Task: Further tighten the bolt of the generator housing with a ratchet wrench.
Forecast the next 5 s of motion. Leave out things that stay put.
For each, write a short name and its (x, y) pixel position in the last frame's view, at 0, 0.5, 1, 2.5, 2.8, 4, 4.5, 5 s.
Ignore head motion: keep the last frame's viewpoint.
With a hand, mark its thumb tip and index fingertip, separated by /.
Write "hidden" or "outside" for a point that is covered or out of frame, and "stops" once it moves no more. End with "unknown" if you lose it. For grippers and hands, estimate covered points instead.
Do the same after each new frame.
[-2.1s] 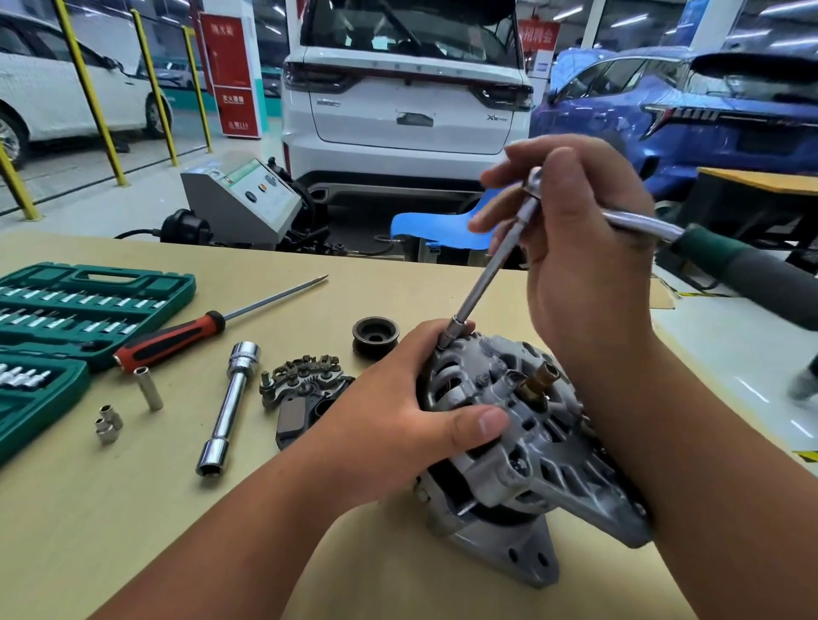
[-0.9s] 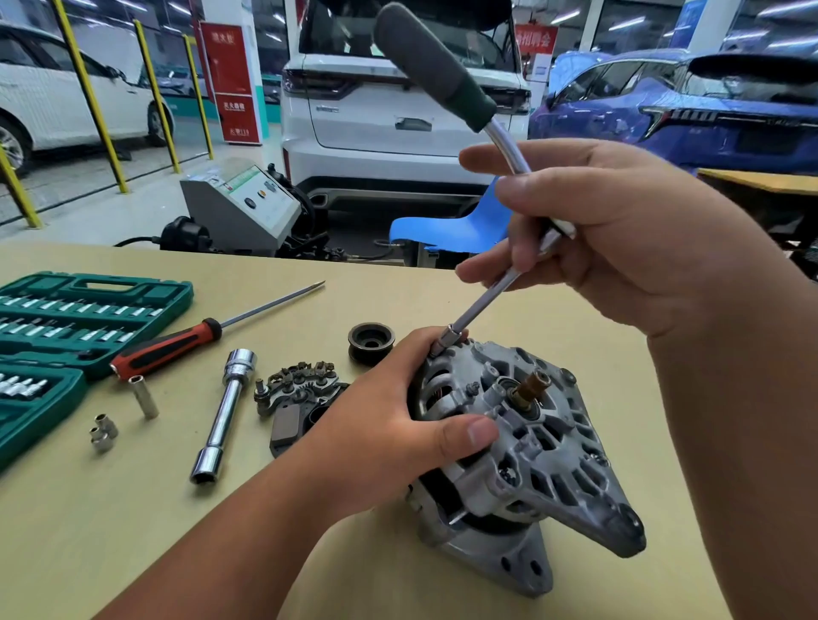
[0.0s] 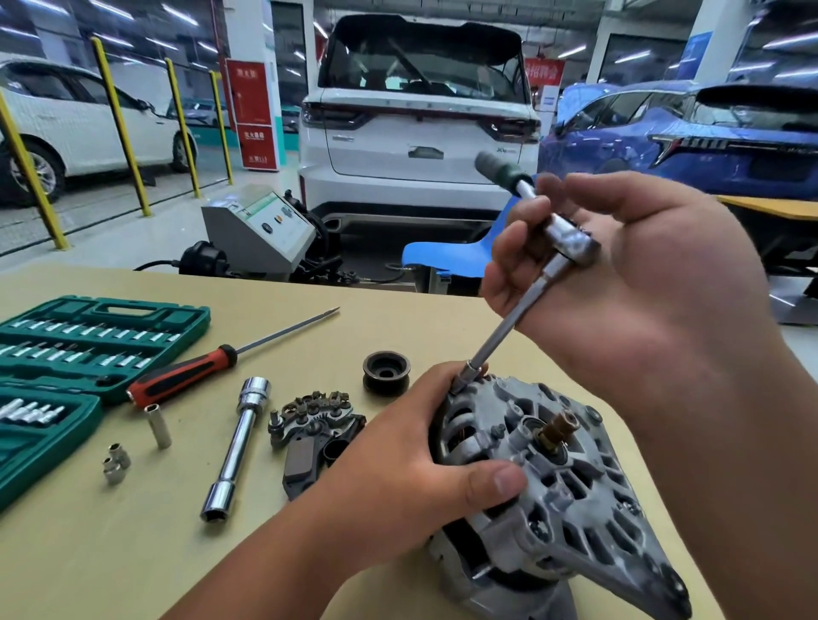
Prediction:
ratchet wrench with green-gray handle and socket extension: (562, 234) (573, 242) (575, 250) (579, 240) (581, 245) (566, 237) (560, 235) (574, 261)
silver generator (alternator): (537, 496) (534, 500) (535, 494) (530, 497) (528, 499) stops
left hand: (532, 472)/(499, 372) (533, 471)/(496, 373) (536, 471)/(500, 385) (516, 468)/(494, 384) (509, 466)/(493, 382) (499, 467)/(494, 378) (504, 466)/(492, 377) (509, 467)/(492, 376)
right hand: (556, 189)/(529, 176) (557, 175)/(551, 211) (562, 194)/(490, 160) (524, 205)/(477, 199) (524, 199)/(516, 197) (597, 223)/(574, 205) (512, 225)/(484, 197) (522, 289)/(570, 322)

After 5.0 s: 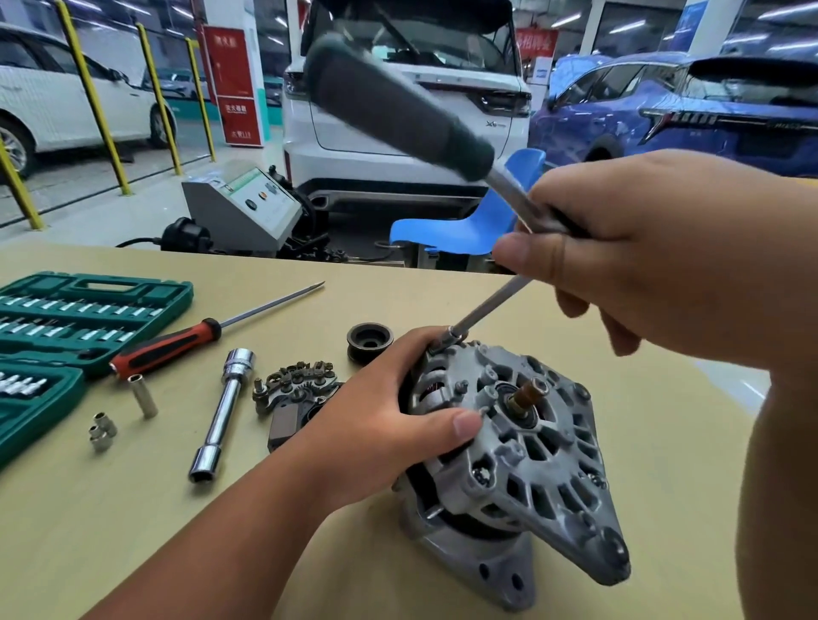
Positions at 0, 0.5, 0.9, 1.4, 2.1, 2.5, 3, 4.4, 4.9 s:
ratchet wrench with green-gray handle and socket extension: (534, 215) (504, 174) (534, 198) (547, 206) (548, 204) (533, 200) (549, 213) (544, 209) (555, 211)
right hand: (480, 239)/(535, 278) (480, 203)/(440, 186) (509, 165)/(493, 131) (497, 153)/(498, 151) (518, 176)/(526, 183) (506, 155)/(501, 158) (494, 156)/(488, 159) (533, 173)/(535, 186) (496, 173)/(431, 176)

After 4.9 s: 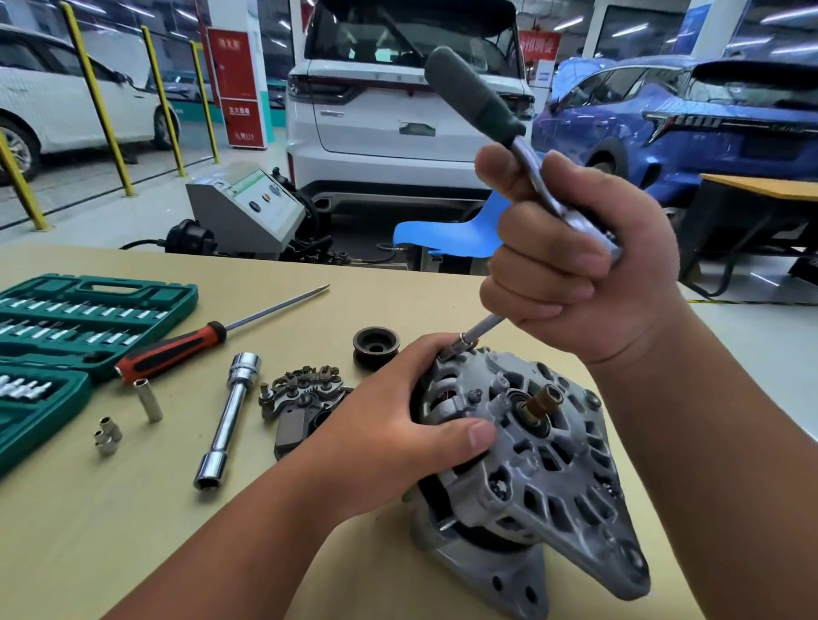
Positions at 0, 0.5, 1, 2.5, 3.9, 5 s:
ratchet wrench with green-gray handle and socket extension: (571, 219) (552, 211) (575, 218) (557, 207) (538, 195) (563, 214)
right hand: (510, 179)/(445, 182) (532, 171)/(530, 180) (508, 180)/(440, 180) (518, 164)/(510, 170) (513, 177)/(467, 167) (511, 167)/(480, 174)

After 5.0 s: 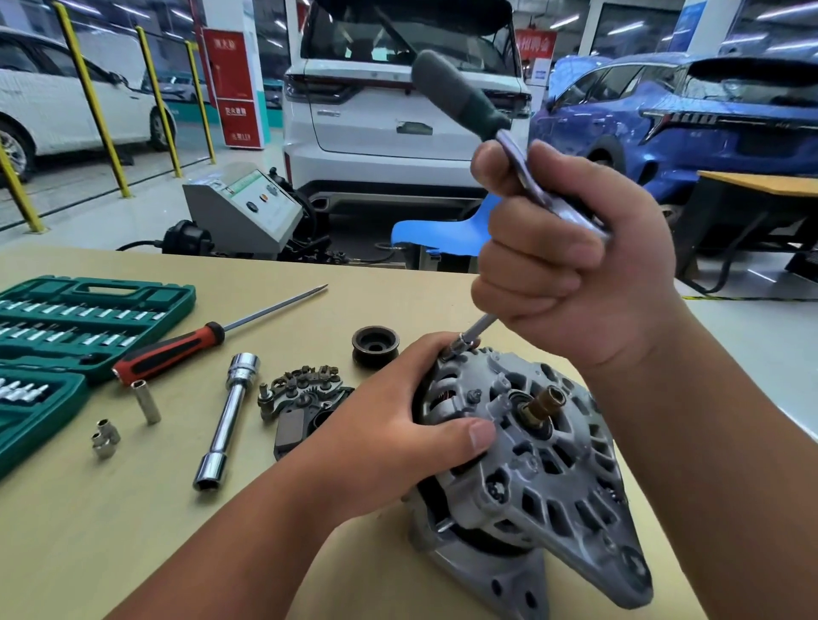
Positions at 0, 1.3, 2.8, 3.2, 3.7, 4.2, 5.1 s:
ratchet wrench with green-gray handle and socket extension: (562, 210) (560, 214) (566, 221) (558, 213) (573, 223) (549, 210) (554, 212)
left hand: (488, 425)/(480, 348) (487, 428)/(477, 348) (482, 430)/(476, 352) (481, 434)/(481, 351) (487, 429)/(482, 338) (480, 434)/(483, 343) (473, 433)/(473, 355)
right hand: (510, 163)/(478, 169) (550, 173)/(557, 196) (508, 161)/(473, 180) (561, 174)/(559, 201) (514, 179)/(492, 201) (538, 161)/(537, 185) (548, 163)/(552, 192)

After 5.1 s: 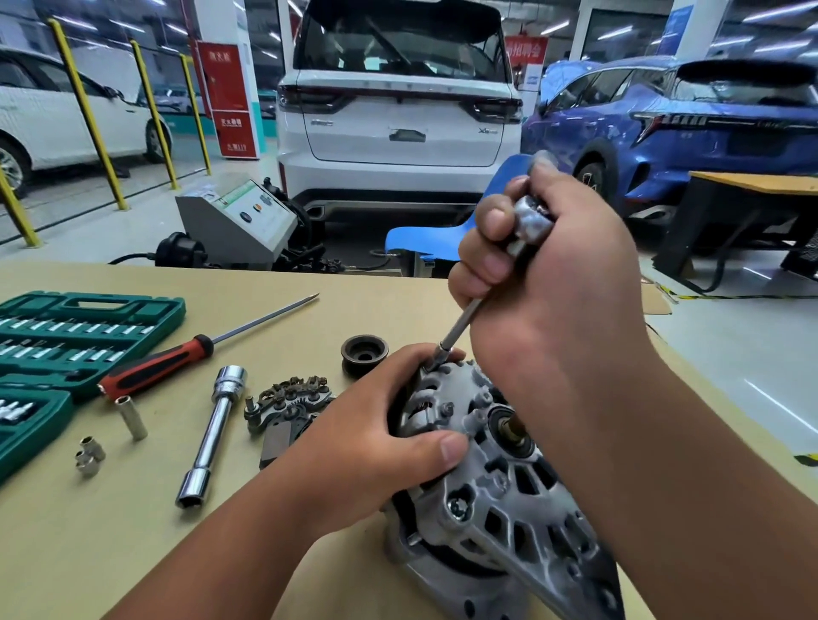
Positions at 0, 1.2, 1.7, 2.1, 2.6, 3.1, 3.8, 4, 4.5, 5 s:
ratchet wrench with green-gray handle and socket extension: (530, 220) (547, 234) (530, 216) (544, 238) (530, 215) (530, 216) (537, 220) stops
silver generator (alternator): (479, 481) (487, 480) (482, 477) (491, 479) (489, 478) (487, 481) (487, 482) (485, 484) (496, 484) (484, 486)
left hand: (456, 443)/(458, 364) (465, 442)/(461, 362) (462, 442)/(458, 364) (467, 441)/(457, 360) (465, 442)/(461, 360) (464, 444)/(461, 361) (466, 450)/(466, 366) (471, 456)/(474, 363) (479, 454)/(467, 363) (480, 447)/(460, 365)
right hand: (523, 172)/(526, 201) (481, 183)/(467, 213) (524, 176)/(522, 202) (471, 185)/(460, 215) (486, 166)/(482, 187) (512, 171)/(516, 188) (513, 178)/(516, 196) (524, 179)/(529, 202) (483, 188)/(460, 193) (520, 180)/(525, 198)

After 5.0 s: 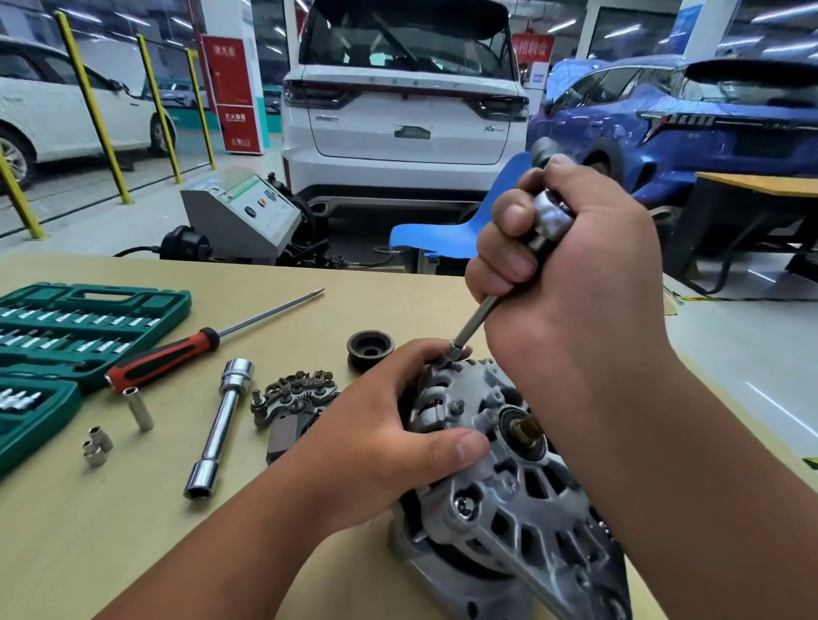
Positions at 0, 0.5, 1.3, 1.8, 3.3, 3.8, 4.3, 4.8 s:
ratchet wrench with green-gray handle and socket extension: (550, 217) (562, 222) (547, 216) (525, 211) (538, 212) (534, 213) (647, 163) (571, 189)
silver generator (alternator): (492, 481) (495, 483) (489, 481) (493, 484) (492, 473) (495, 482) (491, 461) (462, 430)
left hand: (489, 442)/(468, 361) (495, 436)/(472, 362) (472, 438)/(467, 366) (481, 447)/(471, 362) (485, 434)/(472, 368) (494, 439)/(469, 367) (476, 417)/(462, 359) (424, 344)/(411, 344)
right hand: (534, 174)/(539, 192) (495, 178)/(439, 185) (532, 168)/(529, 189) (490, 163)/(480, 190) (515, 166)/(514, 182) (499, 158)/(491, 177) (600, 117)/(592, 126) (522, 138)/(509, 153)

